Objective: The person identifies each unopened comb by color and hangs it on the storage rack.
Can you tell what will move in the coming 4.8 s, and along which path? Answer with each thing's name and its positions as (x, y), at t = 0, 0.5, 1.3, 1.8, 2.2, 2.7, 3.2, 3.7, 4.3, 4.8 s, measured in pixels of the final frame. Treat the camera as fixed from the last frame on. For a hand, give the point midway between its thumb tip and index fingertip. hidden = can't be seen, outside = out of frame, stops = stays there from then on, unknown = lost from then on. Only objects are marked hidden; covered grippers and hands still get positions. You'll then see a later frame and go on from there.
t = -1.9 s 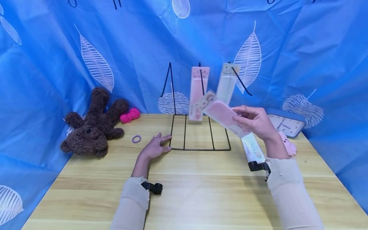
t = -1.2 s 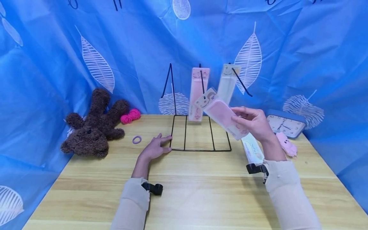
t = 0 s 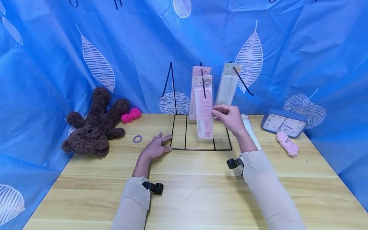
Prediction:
pink comb in clear packaging: (204, 107) (202, 102) (202, 97) (199, 95) stops
pale green comb in clear packaging: (251, 134) (251, 134) (251, 134) (251, 134) (251, 134) (251, 134) (251, 134) (254, 140) (255, 128) (266, 113)
right hand: (212, 110) (210, 105) (209, 100) (216, 107) (230, 116) (247, 124) (252, 131) (256, 132) (258, 120) (274, 111)

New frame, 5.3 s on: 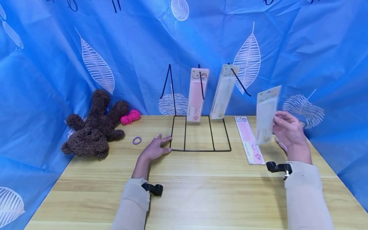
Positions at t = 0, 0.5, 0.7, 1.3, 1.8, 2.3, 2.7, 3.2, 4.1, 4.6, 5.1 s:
pale green comb in clear packaging: (267, 115) (257, 115) (253, 115) (240, 117) (234, 111) (229, 103) (227, 99) (225, 92) stops
right hand: (278, 116) (269, 115) (266, 114) (250, 121) (244, 112) (237, 103) (235, 99) (239, 101) (250, 127) (249, 133) (250, 133)

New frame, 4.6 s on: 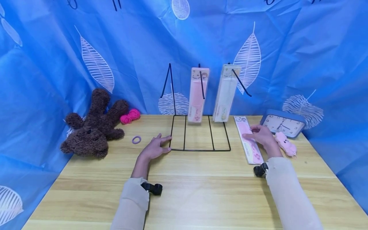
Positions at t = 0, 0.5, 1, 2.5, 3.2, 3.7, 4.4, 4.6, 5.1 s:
pink comb in clear packaging: (248, 139) (250, 139) (255, 136) (233, 121) (226, 115) (225, 114) (211, 115) (208, 113) (203, 108)
right hand: (249, 132) (250, 133) (257, 128) (240, 118) (234, 114) (234, 112) (220, 115) (217, 113) (210, 107)

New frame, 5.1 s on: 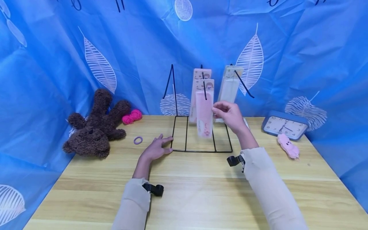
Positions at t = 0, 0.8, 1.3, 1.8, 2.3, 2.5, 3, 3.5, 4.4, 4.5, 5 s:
pink comb in clear packaging: (205, 109) (200, 102) (200, 100) (200, 97) stops
pale green comb in clear packaging: (246, 124) (246, 124) (246, 124) (246, 124) (246, 124) (246, 124) (246, 124) (248, 142) (253, 138) (254, 137) (261, 124)
right hand: (212, 108) (207, 101) (207, 99) (213, 103) (232, 117) (238, 121) (251, 126) (249, 133) (256, 130) (257, 128) (267, 118)

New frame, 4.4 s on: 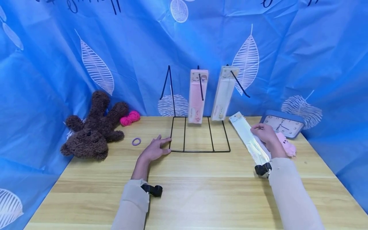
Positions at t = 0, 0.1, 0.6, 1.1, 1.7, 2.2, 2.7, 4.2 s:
pale green comb in clear packaging: (250, 137) (250, 136) (257, 123) (262, 115) (259, 117) (255, 117) (253, 116) (229, 104)
right hand: (253, 129) (254, 128) (264, 117) (272, 114) (270, 118) (267, 116) (265, 116) (238, 103)

